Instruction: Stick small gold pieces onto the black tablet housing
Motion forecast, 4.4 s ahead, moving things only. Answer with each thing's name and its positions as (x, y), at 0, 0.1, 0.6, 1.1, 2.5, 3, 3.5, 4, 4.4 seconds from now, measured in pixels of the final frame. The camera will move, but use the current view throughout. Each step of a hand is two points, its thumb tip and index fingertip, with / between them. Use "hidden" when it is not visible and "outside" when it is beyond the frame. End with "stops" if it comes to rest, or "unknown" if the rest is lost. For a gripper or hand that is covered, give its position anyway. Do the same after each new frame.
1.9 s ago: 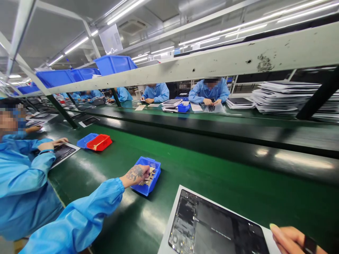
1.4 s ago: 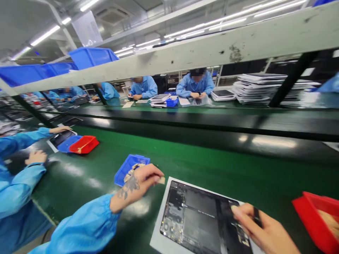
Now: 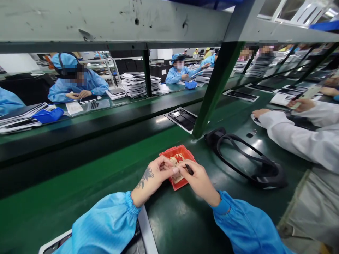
black tablet housing on white sheet: (106, 243) (106, 243) (106, 243) (106, 243) (106, 243) (106, 243) (106, 243) outside outside
small gold adhesive piece: (176, 168) (175, 169) (174, 162) (179, 162) (177, 165) (145, 169) (50, 229) (39, 247) (45, 244)
black tweezers: (189, 169) (188, 169) (197, 162) (194, 165) (193, 169) (190, 165) (152, 197) hidden hidden
left hand: (178, 169)/(172, 168) (178, 170)/(172, 169) (171, 158)/(170, 163) (179, 162)/(177, 163) (177, 167)/(179, 170) (141, 168)/(144, 159) (35, 233)/(55, 219) (21, 251)/(45, 235) (28, 252)/(50, 234)
right hand: (179, 167)/(179, 172) (178, 167)/(179, 173) (188, 158)/(189, 164) (184, 162)/(185, 168) (181, 167)/(180, 173) (184, 163)/(185, 165) (148, 178)/(146, 195) outside outside

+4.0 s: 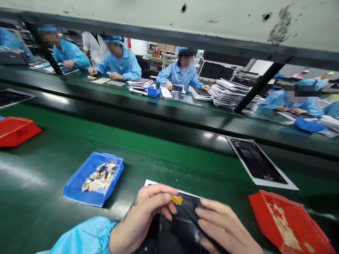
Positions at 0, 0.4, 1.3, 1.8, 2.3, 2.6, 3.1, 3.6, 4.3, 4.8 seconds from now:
small gold adhesive piece: (176, 200) (176, 200) (190, 186) (174, 191) (165, 188) (161, 190) stops
black tweezers: hidden hidden (207, 183) (189, 185) (179, 181) (176, 185) (174, 185) (174, 185) (172, 186) (180, 185)
left hand: (171, 194)/(178, 193) (171, 197)/(178, 195) (157, 189)/(158, 188) (157, 193)/(157, 197) (152, 196)/(158, 193) (154, 203)/(160, 199) (154, 204)/(158, 200) (154, 203)/(157, 202) (154, 200)/(157, 192) (154, 200)/(157, 191)
right hand: (202, 235)/(196, 227) (194, 233)/(187, 231) (206, 182)/(203, 181) (188, 181)/(188, 181) (174, 178)/(177, 180) (170, 183)/(173, 184) (169, 186)/(169, 187) (168, 186)/(169, 187) (167, 187)/(169, 187) (173, 185)/(174, 187)

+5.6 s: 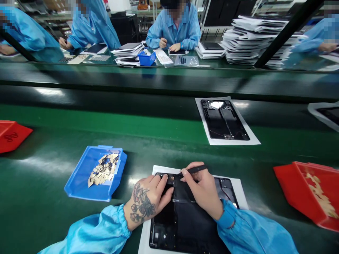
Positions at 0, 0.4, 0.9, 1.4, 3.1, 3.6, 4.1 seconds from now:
black tweezers: (191, 171) (191, 168) (192, 169) (194, 171) hidden hidden (252, 161)
left hand: (170, 188)/(168, 176) (170, 189)/(168, 176) (171, 189)/(170, 176) (171, 193)/(175, 175) unknown

